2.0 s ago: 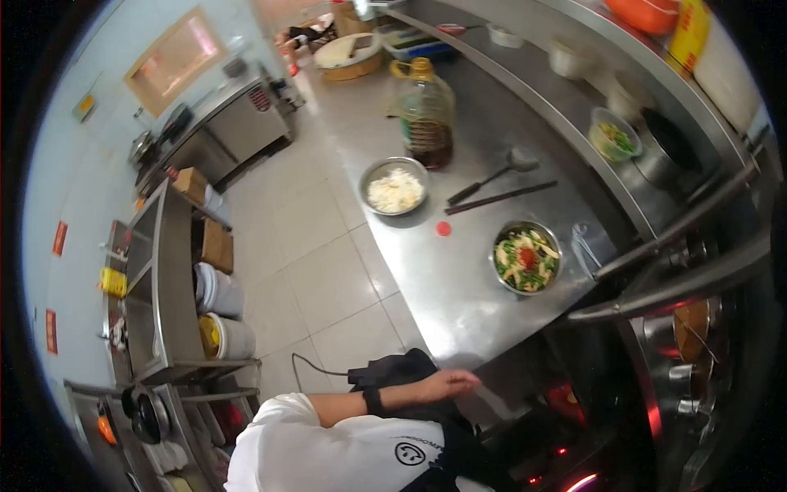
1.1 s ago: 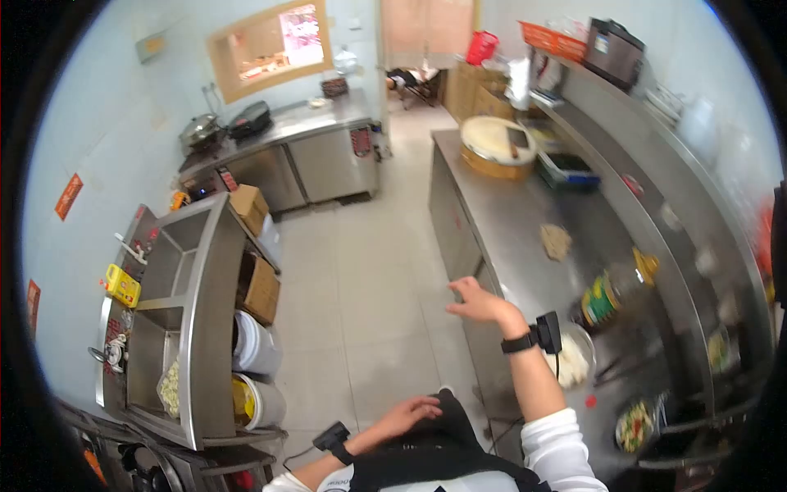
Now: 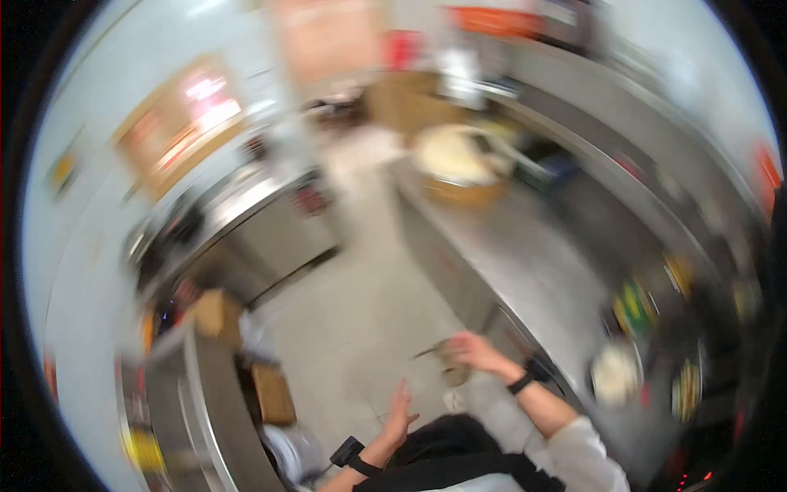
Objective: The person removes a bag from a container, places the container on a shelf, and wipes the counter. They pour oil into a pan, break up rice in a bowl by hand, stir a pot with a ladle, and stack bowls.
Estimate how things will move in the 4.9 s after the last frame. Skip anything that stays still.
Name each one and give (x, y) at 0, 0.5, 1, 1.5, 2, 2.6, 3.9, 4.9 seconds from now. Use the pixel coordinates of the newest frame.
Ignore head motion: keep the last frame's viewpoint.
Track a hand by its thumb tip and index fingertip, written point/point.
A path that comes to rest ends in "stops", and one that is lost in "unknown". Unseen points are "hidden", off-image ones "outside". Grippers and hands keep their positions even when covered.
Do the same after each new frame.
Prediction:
beige cleaning rag: (451, 362) outside hidden hidden hidden hidden hidden hidden
left hand: (407, 393)/(409, 386) outside unknown
right hand: (453, 361)/(449, 349) outside unknown

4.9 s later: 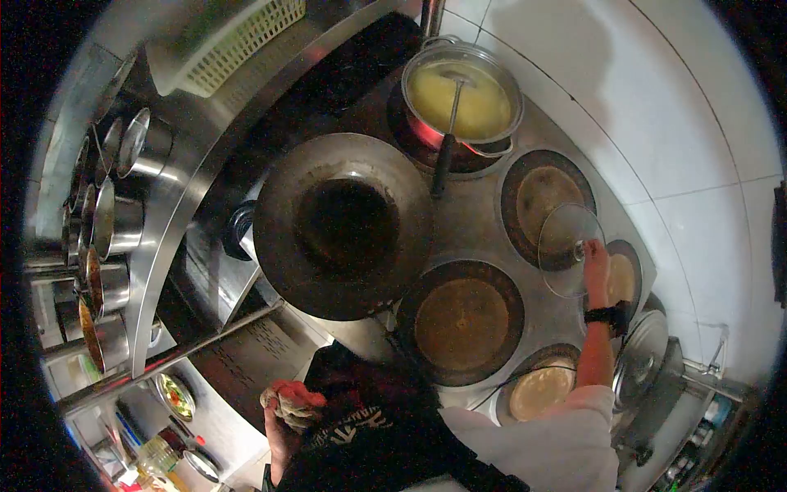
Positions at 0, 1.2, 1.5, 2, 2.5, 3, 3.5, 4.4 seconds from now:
glass pot lid: (572, 251) (556, 241) stops
steel ladle with black handle: (449, 138) (530, 130) (517, 140) (525, 129) (539, 115) (540, 135) (512, 133) (521, 148)
left hand: (267, 399)/(293, 386) (275, 395)/(295, 386) (274, 394)/(295, 379) (278, 379)/(298, 379) (275, 377)/(293, 376) (271, 382)/(294, 370) (279, 376)/(298, 376) (271, 385)/(295, 374)
right hand: (586, 244)/(588, 245) (560, 141)/(556, 136) (563, 141)/(554, 139) (577, 149)/(566, 141) (571, 145)/(569, 136) (578, 129)/(571, 133) (556, 140)/(547, 137) (538, 184)/(536, 172)

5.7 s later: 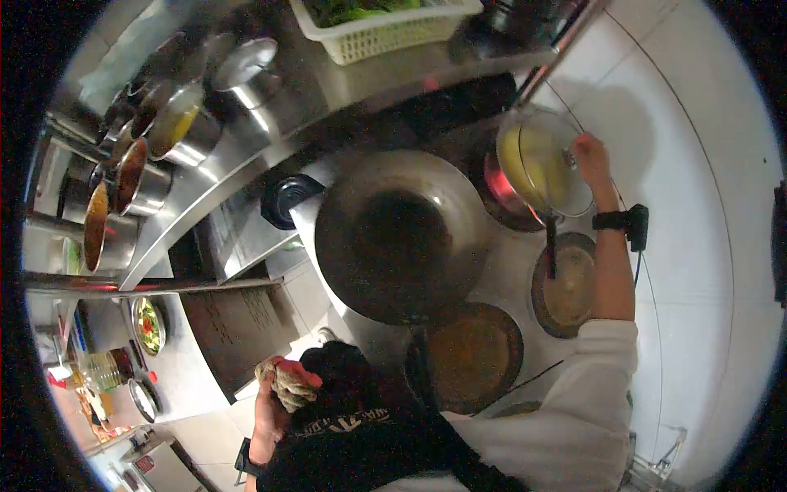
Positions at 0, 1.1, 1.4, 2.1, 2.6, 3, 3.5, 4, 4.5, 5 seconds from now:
beige cleaning rag: (290, 383) (241, 372) (213, 397) (125, 256) (144, 244) stops
steel bowl of chopped vegetables: (149, 326) (149, 326) (149, 326) (149, 326) (151, 325) (171, 356) (177, 359) stops
dark wok: (402, 236) (402, 236) (402, 236) (402, 236) (402, 236) (402, 236) (402, 236) (403, 241) (383, 277) (392, 272)
left hand: (268, 369)/(288, 363) (189, 406)/(193, 390) (165, 434)/(166, 414) (174, 448)/(173, 439) (171, 450)/(170, 444) (173, 444)/(172, 439) (194, 433)/(199, 430) (226, 451)/(230, 445) (250, 456)/(252, 449) (257, 458)/(259, 452)
right hand: (576, 145)/(576, 143) (262, 491)/(247, 474) (173, 446)/(150, 424) (100, 305)/(96, 295) (157, 315)/(159, 318) (179, 359)/(181, 352) (266, 410)/(272, 408) (434, 364)/(453, 348) (409, 379)/(413, 379) (423, 372)/(424, 367)

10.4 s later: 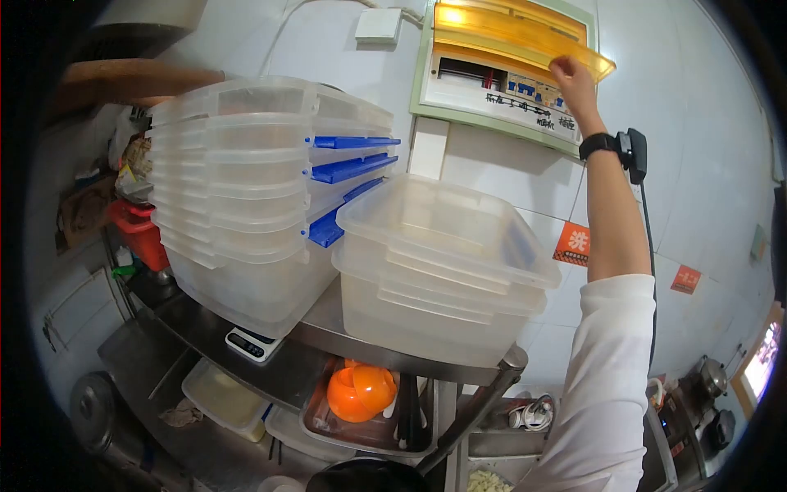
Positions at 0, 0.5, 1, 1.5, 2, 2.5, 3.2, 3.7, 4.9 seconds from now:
black bowl: (366, 477) (366, 477) (366, 477) outside outside outside outside outside outside

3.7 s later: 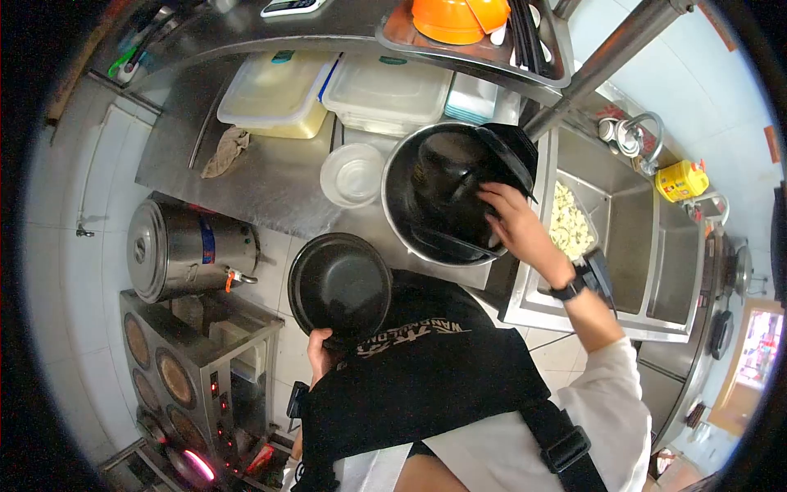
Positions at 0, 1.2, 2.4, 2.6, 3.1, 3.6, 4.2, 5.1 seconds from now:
black bowl: (339, 287) (372, 273) (164, 236) (154, 193) (164, 153) (158, 114) (137, 95) hidden
black bowl: (470, 212) (457, 207) (152, 231) (145, 189) (158, 151) (153, 114) (135, 95) hidden
left hand: (328, 329)/(333, 311) (337, 293)/(357, 281) (154, 259)/(155, 251) (157, 215)/(157, 212) (173, 169)/(171, 176) (157, 183)/(162, 179) (156, 219)/(162, 221) (213, 198)/(217, 211)
right hand: (490, 216)/(485, 200) (531, 159)/(541, 186) (185, 209)/(187, 210) (163, 173)/(167, 175) (179, 138)/(184, 138) (168, 118)/(173, 117) (151, 125)/(151, 123) (319, 189)/(320, 170)

